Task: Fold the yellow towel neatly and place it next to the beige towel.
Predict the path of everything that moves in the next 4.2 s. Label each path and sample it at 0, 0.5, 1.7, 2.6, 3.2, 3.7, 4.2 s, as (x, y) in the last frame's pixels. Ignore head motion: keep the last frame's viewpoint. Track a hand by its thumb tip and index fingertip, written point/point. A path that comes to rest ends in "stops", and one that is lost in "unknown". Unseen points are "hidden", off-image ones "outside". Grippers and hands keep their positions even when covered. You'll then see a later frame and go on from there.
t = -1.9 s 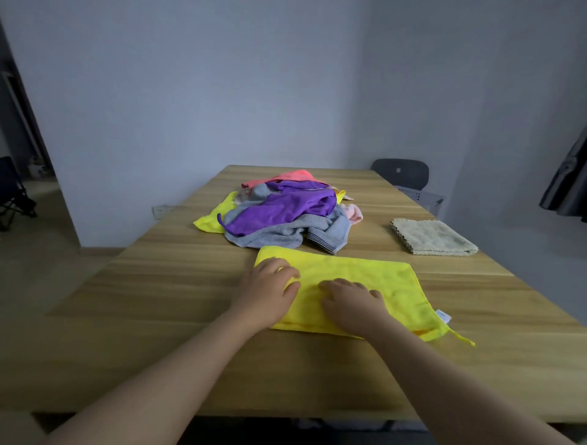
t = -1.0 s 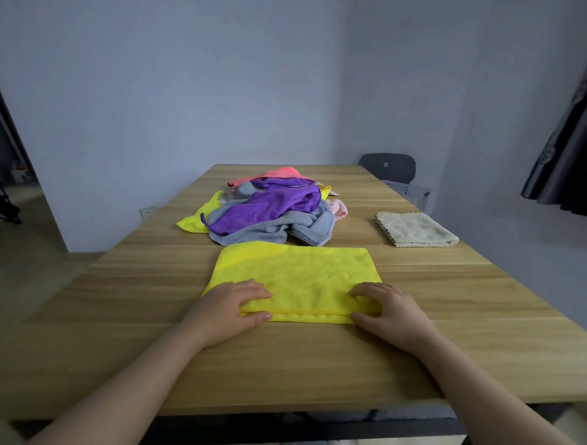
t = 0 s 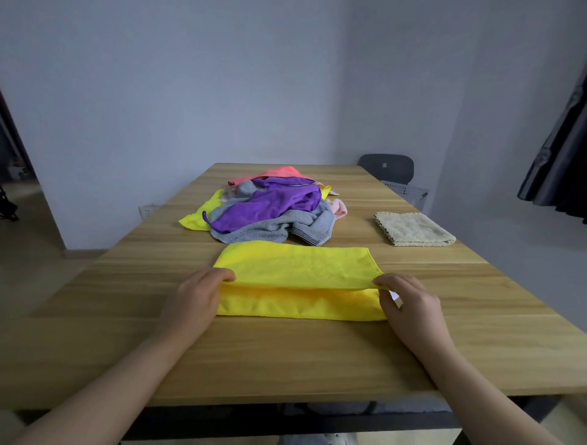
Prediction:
yellow towel: (299, 279) (298, 279) (295, 285) (316, 297) (334, 300) (335, 300) (312, 297)
left hand: (210, 288)/(235, 276) (215, 304)/(225, 300) (285, 267)/(284, 240) (291, 275)/(270, 256) (307, 276)/(285, 256) (291, 288)/(280, 263) (239, 256)/(226, 228)
right hand: (383, 296)/(373, 287) (384, 306)/(377, 301) (303, 263)/(307, 242) (376, 265)/(392, 255) (402, 277)/(416, 283) (405, 274)/(411, 278) (336, 232)/(335, 230)

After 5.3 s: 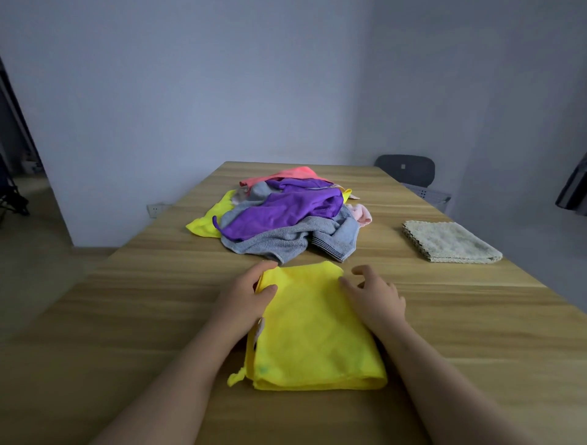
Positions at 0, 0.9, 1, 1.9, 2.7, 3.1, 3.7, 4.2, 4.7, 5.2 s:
yellow towel: (310, 328) (314, 333) (311, 330) (317, 314) (324, 320) (323, 314) (328, 296) (327, 296) (321, 294) (318, 276)
left hand: (278, 285)/(285, 266) (286, 277)/(290, 274) (284, 280)/(285, 269) (314, 314)/(303, 276) (321, 300)/(313, 272) (319, 292)/(314, 266) (327, 359)/(328, 319) (326, 371)/(312, 312) (288, 314)/(301, 315) (288, 260)/(286, 265)
right hand: (343, 275)/(351, 268) (341, 266)/(346, 263) (339, 264)/(357, 259) (318, 300)/(329, 272) (331, 301)/(341, 279) (332, 278)/(348, 259) (343, 357)/(329, 309) (361, 320)/(354, 305) (356, 312)/(357, 308) (349, 269)/(363, 291)

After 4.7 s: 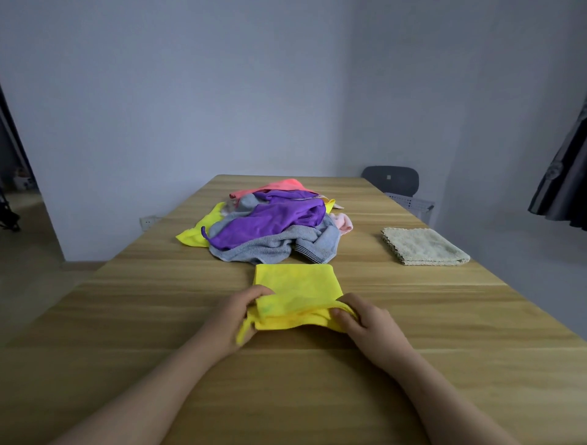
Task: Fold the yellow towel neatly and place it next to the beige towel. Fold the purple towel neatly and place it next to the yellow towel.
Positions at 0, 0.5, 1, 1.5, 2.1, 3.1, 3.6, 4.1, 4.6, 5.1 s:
yellow towel: (297, 295) (297, 282) (293, 290) (291, 300) (290, 309) (287, 306) (317, 325) (418, 330) (462, 297) (472, 293)
left hand: (267, 314)/(279, 315) (267, 265)/(265, 270) (252, 276)/(268, 268) (258, 278)/(260, 272) (268, 281)/(255, 279) (249, 256)/(253, 252) (337, 325)/(316, 274) (457, 336)/(422, 291) (502, 297)/(474, 268) (483, 270)/(468, 250)
right hand: (328, 310)/(330, 307) (323, 272)/(336, 291) (318, 256)/(326, 262) (320, 270)/(321, 259) (308, 273)/(319, 276) (321, 280)/(309, 280) (359, 271)/(355, 273) (510, 290)/(504, 293) (528, 280)/(519, 281) (538, 283)/(534, 281)

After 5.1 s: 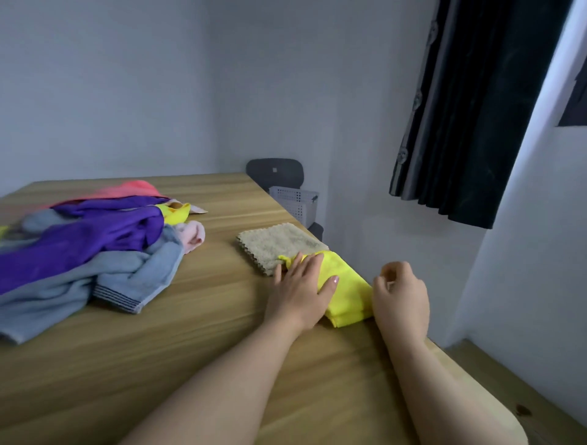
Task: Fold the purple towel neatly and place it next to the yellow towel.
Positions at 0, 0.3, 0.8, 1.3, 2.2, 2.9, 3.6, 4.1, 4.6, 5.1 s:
yellow towel: (339, 288) (336, 276) stops
purple towel: (78, 241) (78, 241) (78, 241) (74, 244) (51, 256) (67, 309) (68, 313) (67, 312) (62, 314) (90, 312)
left hand: (335, 272)/(322, 249) (235, 304)/(239, 278) (32, 349)/(41, 324) (27, 259)/(9, 242) outside outside (28, 428)/(46, 394) outside outside outside
right hand: (385, 277)/(382, 275) (309, 305)/(305, 304) (96, 340)/(104, 324) (79, 278)/(100, 243) (86, 300)/(107, 273) (90, 376)/(104, 335) (87, 323)/(112, 321) (53, 370)/(64, 363) (38, 340)/(85, 286) (133, 323)/(137, 341)

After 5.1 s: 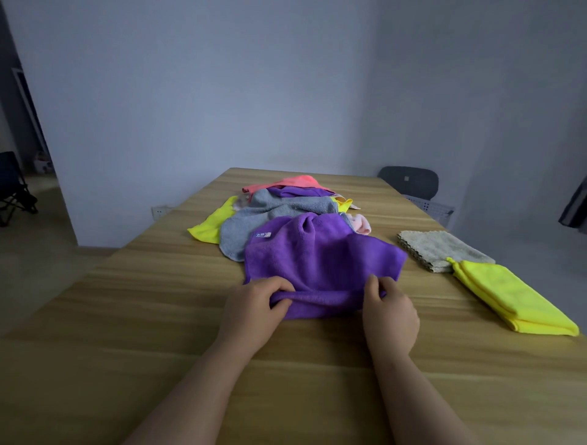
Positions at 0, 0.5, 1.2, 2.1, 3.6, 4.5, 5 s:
purple towel: (316, 263) (317, 281) (309, 304) (325, 361) (323, 363) (316, 357) (325, 366)
left hand: (289, 297)/(296, 292) (264, 345)/(279, 340) (248, 370)/(259, 330) (303, 302)/(295, 292) (304, 326)/(287, 298) (282, 323)/(275, 290) (297, 439)/(307, 348)
right hand: (373, 276)/(369, 289) (407, 319)/(397, 332) (370, 329)/(386, 361) (392, 319)/(397, 315) (366, 326)/(372, 304) (360, 320)/(371, 298) (364, 404)/(357, 356)

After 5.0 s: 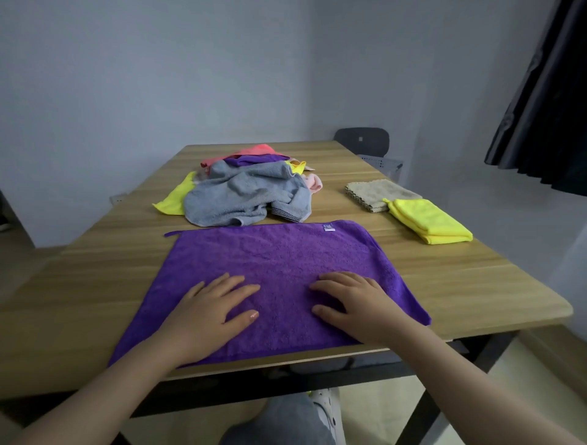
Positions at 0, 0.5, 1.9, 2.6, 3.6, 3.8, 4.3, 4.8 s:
purple towel: (277, 283) (273, 285) (271, 254) (274, 254) (276, 254) (278, 257) (279, 247) (293, 252)
left hand: (252, 318)/(264, 277) (231, 389)/(254, 301) (179, 233)/(186, 226) (187, 227)/(187, 231) (190, 231)/(195, 230) (201, 217)/(204, 216) (283, 253)/(279, 239) (316, 257)/(311, 236)
right hand: (308, 303)/(304, 276) (322, 358)/(301, 309) (356, 224)/(355, 221) (360, 221)/(361, 225) (369, 220)/(370, 215) (364, 219)/(370, 213) (382, 230)/(389, 227) (387, 214)/(397, 213)

